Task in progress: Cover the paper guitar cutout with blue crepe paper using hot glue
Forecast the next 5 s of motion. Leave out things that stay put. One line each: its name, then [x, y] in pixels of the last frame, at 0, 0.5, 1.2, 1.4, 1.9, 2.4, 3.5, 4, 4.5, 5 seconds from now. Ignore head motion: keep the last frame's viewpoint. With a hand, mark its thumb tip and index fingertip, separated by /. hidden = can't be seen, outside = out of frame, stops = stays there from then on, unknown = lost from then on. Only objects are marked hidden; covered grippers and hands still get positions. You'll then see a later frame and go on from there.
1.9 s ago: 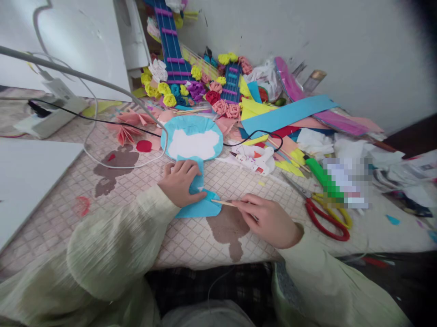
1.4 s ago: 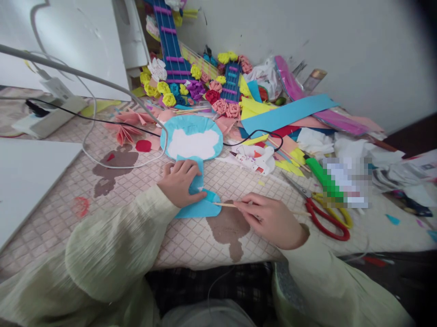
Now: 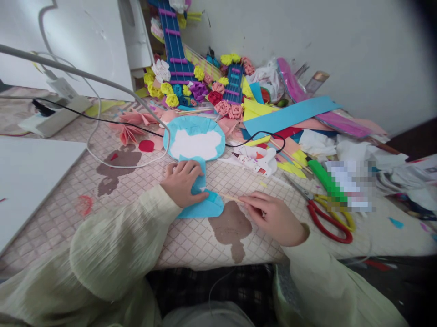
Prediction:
thin wooden stick: [235, 199] [236, 200] [268, 204] [272, 211] [261, 231] [267, 241] [321, 187] hidden hidden hidden
white hot glue gun: [255, 161] [255, 161] [255, 161] [255, 161] [255, 161] [255, 161] [255, 161] [255, 161] [255, 161] [292, 126]
left hand: [207, 194]/[202, 177] [196, 181]/[201, 177] [204, 193]/[202, 177] [203, 185]/[202, 175] [244, 224]/[242, 224] [256, 233]/[248, 229] unknown
right hand: [247, 206]/[236, 200] [251, 207]/[238, 202] [285, 215]/[272, 209] [287, 219]/[273, 214] [281, 240]/[262, 234] [286, 252]/[267, 251] [333, 198]/[318, 191] [281, 160]/[261, 151] [273, 153]/[261, 145] [284, 139]/[281, 134]

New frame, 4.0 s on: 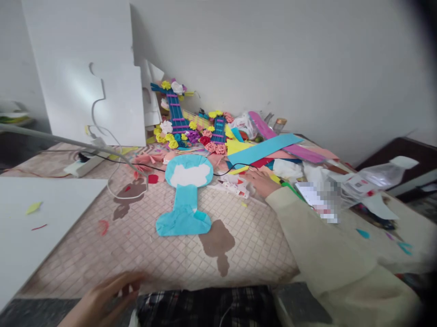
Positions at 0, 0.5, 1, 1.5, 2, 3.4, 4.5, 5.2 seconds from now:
blue and white paper guitar cutout: [186, 192] [186, 192] [186, 193] [196, 195] [199, 199] [201, 226] [202, 229] [217, 240]
white hot glue gun: [234, 186] [234, 186] [253, 161] [257, 158] [260, 160] stops
left hand: [133, 294]/[141, 281] [171, 225]/[174, 212] [182, 219]/[175, 196] [187, 211]/[187, 200] [186, 203]/[212, 202] [200, 202]/[205, 196] [189, 196]/[194, 194] [198, 209]/[208, 204]
right hand: [256, 185]/[240, 178] [247, 179]/[238, 174] [249, 170]/[248, 166] [248, 167]/[246, 165] [253, 171]/[251, 169] [252, 173]/[252, 170] [254, 173]/[253, 170] [251, 175]/[250, 172]

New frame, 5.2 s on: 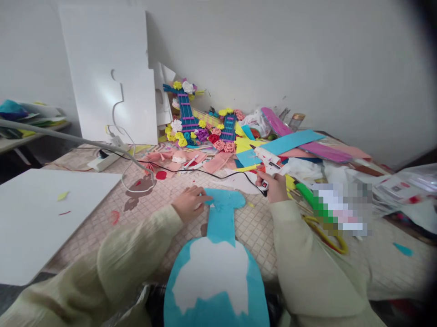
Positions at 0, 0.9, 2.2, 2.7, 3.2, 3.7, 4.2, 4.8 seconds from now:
white hot glue gun: [268, 160] [257, 158] [243, 192] [237, 198] stops
left hand: [203, 205]/[213, 201] [208, 198]/[217, 198] stops
right hand: [259, 172]/[259, 169] [252, 173]/[252, 172] [242, 199]/[243, 198] [239, 202]/[241, 203] [238, 202]/[242, 203] stops

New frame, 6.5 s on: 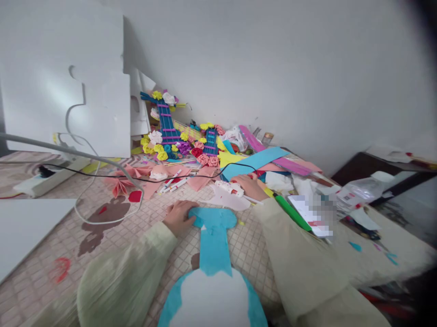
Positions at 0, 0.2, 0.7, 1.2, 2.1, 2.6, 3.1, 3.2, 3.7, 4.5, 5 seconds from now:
thin wooden stick: hidden hidden hidden [282, 200] [218, 234] [219, 232] stops
right hand: [236, 187]/[231, 184] [238, 188]/[231, 185] [266, 195]/[263, 196] [284, 206]/[281, 207] [232, 246]/[221, 238] [233, 244]/[225, 240] [231, 242]/[224, 239] [232, 243]/[228, 241] [232, 241]/[229, 242] stops

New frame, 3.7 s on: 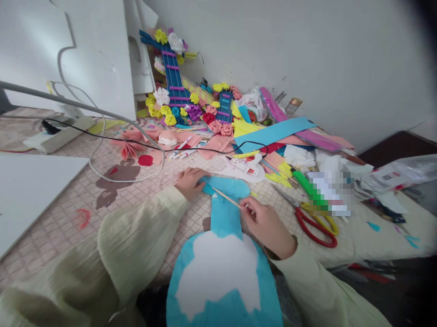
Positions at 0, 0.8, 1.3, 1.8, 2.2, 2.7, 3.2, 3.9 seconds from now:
blue and white paper guitar cutout: [226, 232] [226, 232] [226, 232] [226, 232] [226, 232] [226, 232] [226, 232] [222, 241]
thin wooden stick: [229, 199] [231, 200] [231, 199] [232, 197] [232, 196] [251, 191] [293, 186] hidden
right hand: [244, 209]/[241, 210] [247, 209]/[244, 211] [246, 207]/[242, 209] [248, 206]/[245, 208] [249, 207]/[246, 208] [266, 204]/[265, 205] [303, 196]/[301, 194] [259, 163]/[245, 158]

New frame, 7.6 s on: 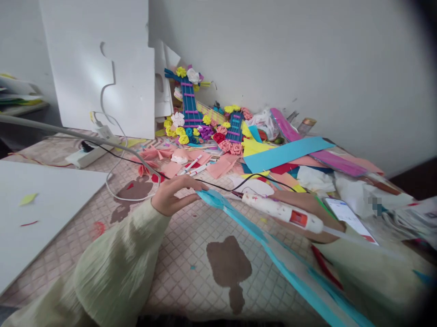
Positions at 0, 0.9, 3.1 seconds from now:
blue and white paper guitar cutout: [259, 238] [263, 229] [262, 230]
white hot glue gun: [280, 211] [262, 211] hidden
right hand: [276, 221]/[268, 201] [258, 199]/[250, 202] unknown

